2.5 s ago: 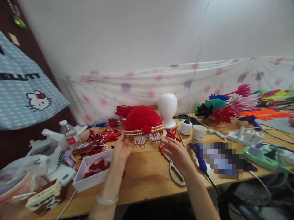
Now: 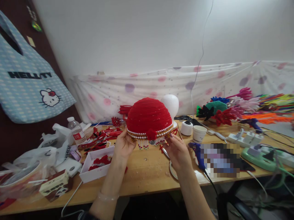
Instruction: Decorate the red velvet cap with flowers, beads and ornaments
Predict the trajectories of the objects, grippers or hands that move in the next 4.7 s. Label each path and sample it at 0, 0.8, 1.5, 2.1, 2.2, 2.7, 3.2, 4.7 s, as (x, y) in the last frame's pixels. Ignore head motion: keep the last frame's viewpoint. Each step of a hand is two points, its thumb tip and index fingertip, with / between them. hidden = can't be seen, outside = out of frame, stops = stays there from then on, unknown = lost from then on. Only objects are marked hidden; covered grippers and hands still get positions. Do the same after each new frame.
red velvet cap with pearl trim: (150, 119) (150, 121) (149, 125) (144, 128) (143, 127) (137, 128) (139, 127) (146, 133)
right hand: (170, 136)/(168, 134) (169, 134)/(169, 134) (168, 135)/(167, 134) (167, 137)/(164, 134) (168, 138)/(165, 135) (180, 143)/(179, 142) (173, 141)/(173, 143) (169, 139)/(166, 144)

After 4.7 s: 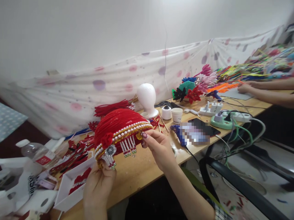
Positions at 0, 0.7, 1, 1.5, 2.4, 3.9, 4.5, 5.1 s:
red velvet cap with pearl trim: (121, 133) (119, 132) (119, 128) (119, 125) (121, 125) (117, 126) (117, 127) (118, 131)
left hand: (104, 158)/(102, 142) (102, 154)/(98, 142) (99, 147)/(99, 133) (94, 141)/(97, 129) (92, 143)/(95, 130) (92, 144)/(92, 131) (93, 145)/(93, 132) (95, 150)/(94, 137)
right hand: (143, 134)/(142, 139) (148, 136)/(142, 139) (155, 130)/(152, 135) (145, 139)/(144, 138) (148, 139)/(146, 137) (145, 136)/(141, 134) (146, 137)/(143, 136) (171, 123)/(169, 123)

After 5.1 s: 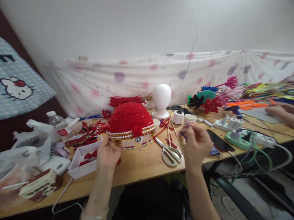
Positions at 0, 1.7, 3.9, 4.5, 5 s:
red velvet cap with pearl trim: (131, 122) (139, 151) hidden hidden (157, 125)
left hand: (109, 134)/(110, 122) (115, 153)/(114, 148) (134, 123)/(135, 125) (136, 124)/(137, 125) (131, 112)/(135, 111)
right hand: (188, 126)/(187, 125) (168, 127)/(170, 131) unknown

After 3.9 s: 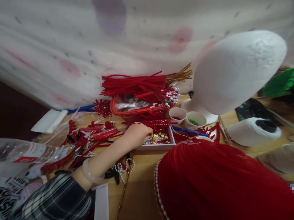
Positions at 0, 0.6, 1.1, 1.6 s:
red velvet cap with pearl trim: hidden hidden (227, 204) (204, 192)

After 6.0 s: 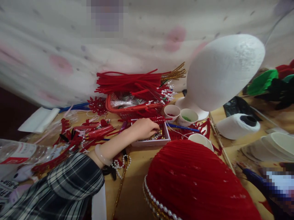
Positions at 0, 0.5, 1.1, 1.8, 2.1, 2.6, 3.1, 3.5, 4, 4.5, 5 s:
red velvet cap with pearl trim: hidden (190, 179) (182, 171) (179, 169) (177, 168) (178, 169) (182, 174) (179, 179) (176, 184) (176, 183) (175, 181)
left hand: (154, 131)/(158, 132) (151, 127)/(151, 128) unknown

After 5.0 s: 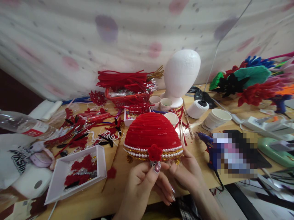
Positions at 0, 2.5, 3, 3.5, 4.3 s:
red velvet cap with pearl trim: (153, 137) (164, 136) (160, 136) (157, 135) (156, 133)
green gem ornament: (156, 164) (142, 159) (142, 160) (141, 160) (158, 154)
left hand: (160, 162)/(169, 169) (142, 159)/(142, 156) (145, 162)/(142, 158) (142, 162)/(140, 157) (156, 156)/(158, 152)
right hand: (173, 143)/(169, 138) (174, 146)/(171, 132) (172, 142)/(170, 129) (169, 143)/(167, 130) (174, 145)/(171, 135)

